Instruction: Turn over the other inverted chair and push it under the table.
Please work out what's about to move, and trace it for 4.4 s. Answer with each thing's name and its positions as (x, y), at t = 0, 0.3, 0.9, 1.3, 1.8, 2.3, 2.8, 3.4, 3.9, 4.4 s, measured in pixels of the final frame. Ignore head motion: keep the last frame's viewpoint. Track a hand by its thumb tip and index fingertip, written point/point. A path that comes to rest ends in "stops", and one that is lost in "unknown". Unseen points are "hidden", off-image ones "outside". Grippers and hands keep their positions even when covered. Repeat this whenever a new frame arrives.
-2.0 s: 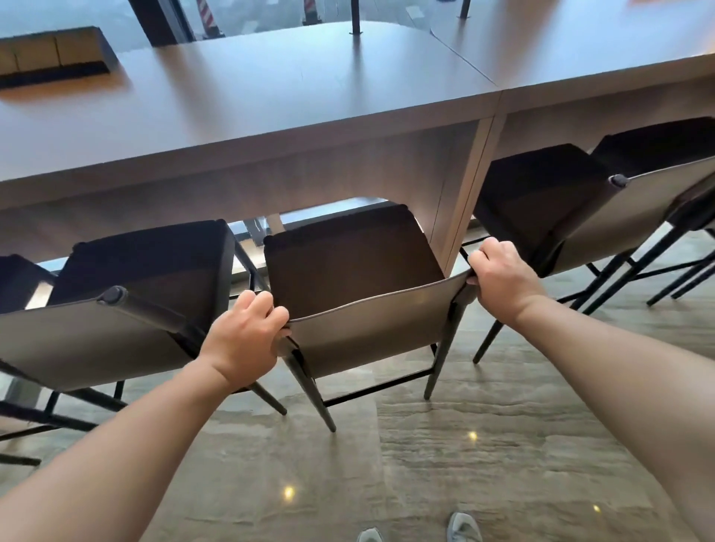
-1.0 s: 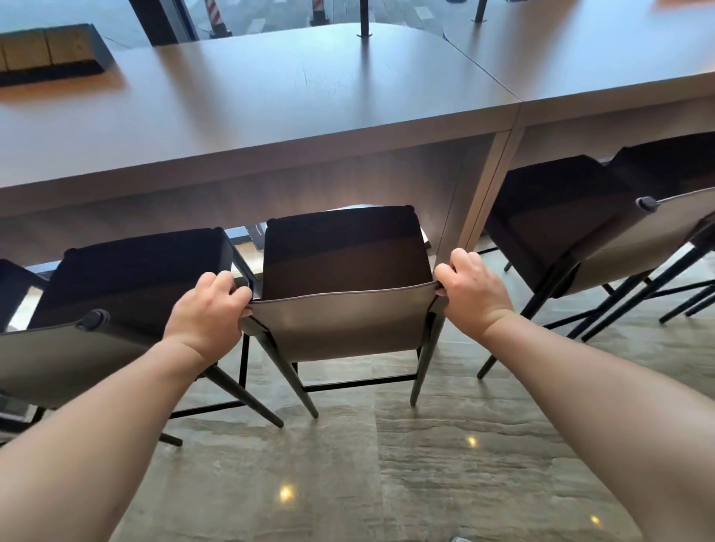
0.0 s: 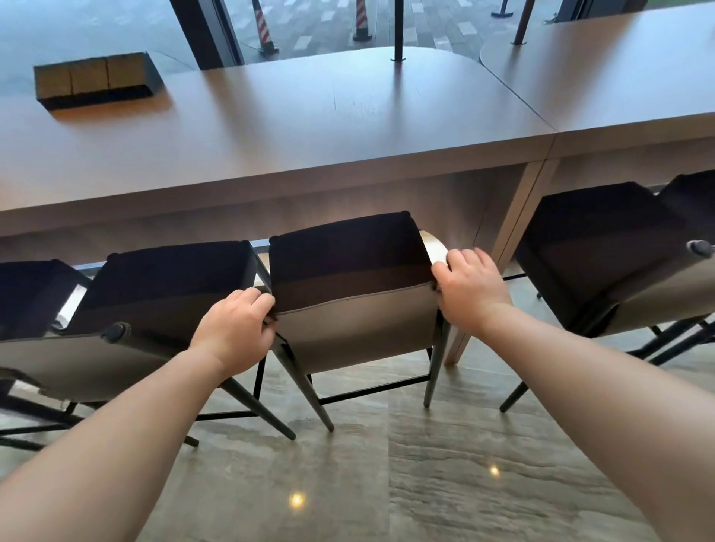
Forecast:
dark chair with gray backrest: (352, 302) (349, 302) (349, 302) (344, 301) (340, 304) (354, 300) (350, 295) (360, 295) stops
dark chair with gray backrest: (145, 335) (145, 335) (145, 335) (144, 328) (126, 331) (126, 318) (123, 315) (109, 317) (94, 319) (94, 319)
left hand: (266, 325)/(267, 312) (235, 332)/(229, 287) (107, 362)/(103, 315) (91, 346)/(123, 327) (113, 346)/(133, 324) (143, 310)/(170, 298) (150, 303)/(178, 292) (132, 314)/(162, 313) (139, 335)/(154, 306) (32, 375)/(12, 322)
right hand: (452, 292)/(445, 278) (331, 331)/(318, 288) (257, 339)/(230, 318) (253, 332)/(231, 316) (247, 321)/(239, 309) (245, 319)/(233, 308) (222, 309)/(210, 297) (229, 310)/(215, 302) (234, 337)/(236, 299) (211, 344)/(231, 292)

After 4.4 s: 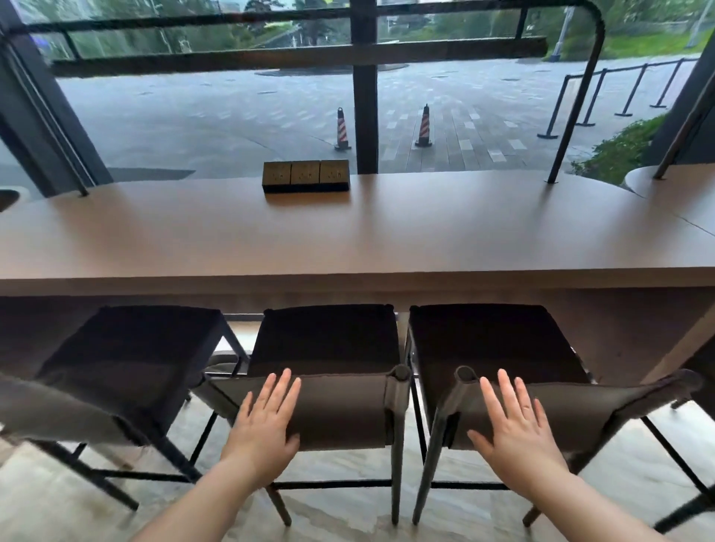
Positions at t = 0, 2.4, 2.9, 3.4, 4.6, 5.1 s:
dark chair with gray backrest: (322, 380) hidden hidden (269, 372) stops
dark chair with gray backrest: (109, 391) hidden hidden (97, 373) (117, 376) (117, 376)

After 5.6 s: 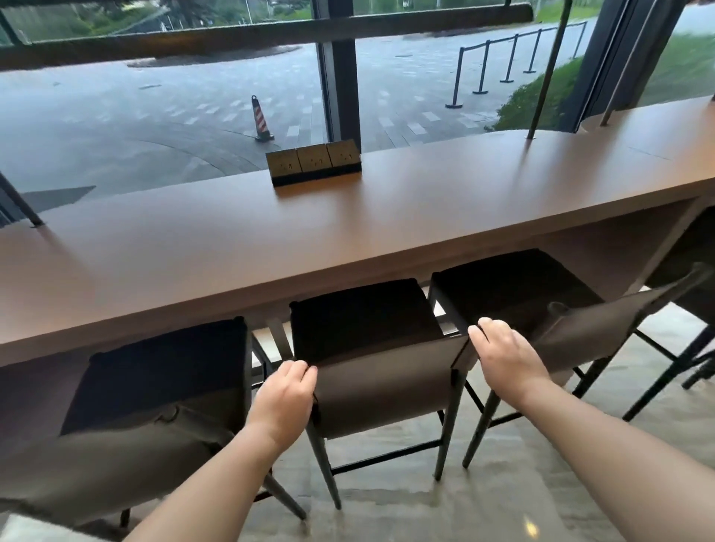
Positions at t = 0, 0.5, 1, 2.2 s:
right hand: (504, 365)/(485, 341) (496, 346)/(474, 336) (507, 340)/(482, 332) (501, 335)/(482, 339)

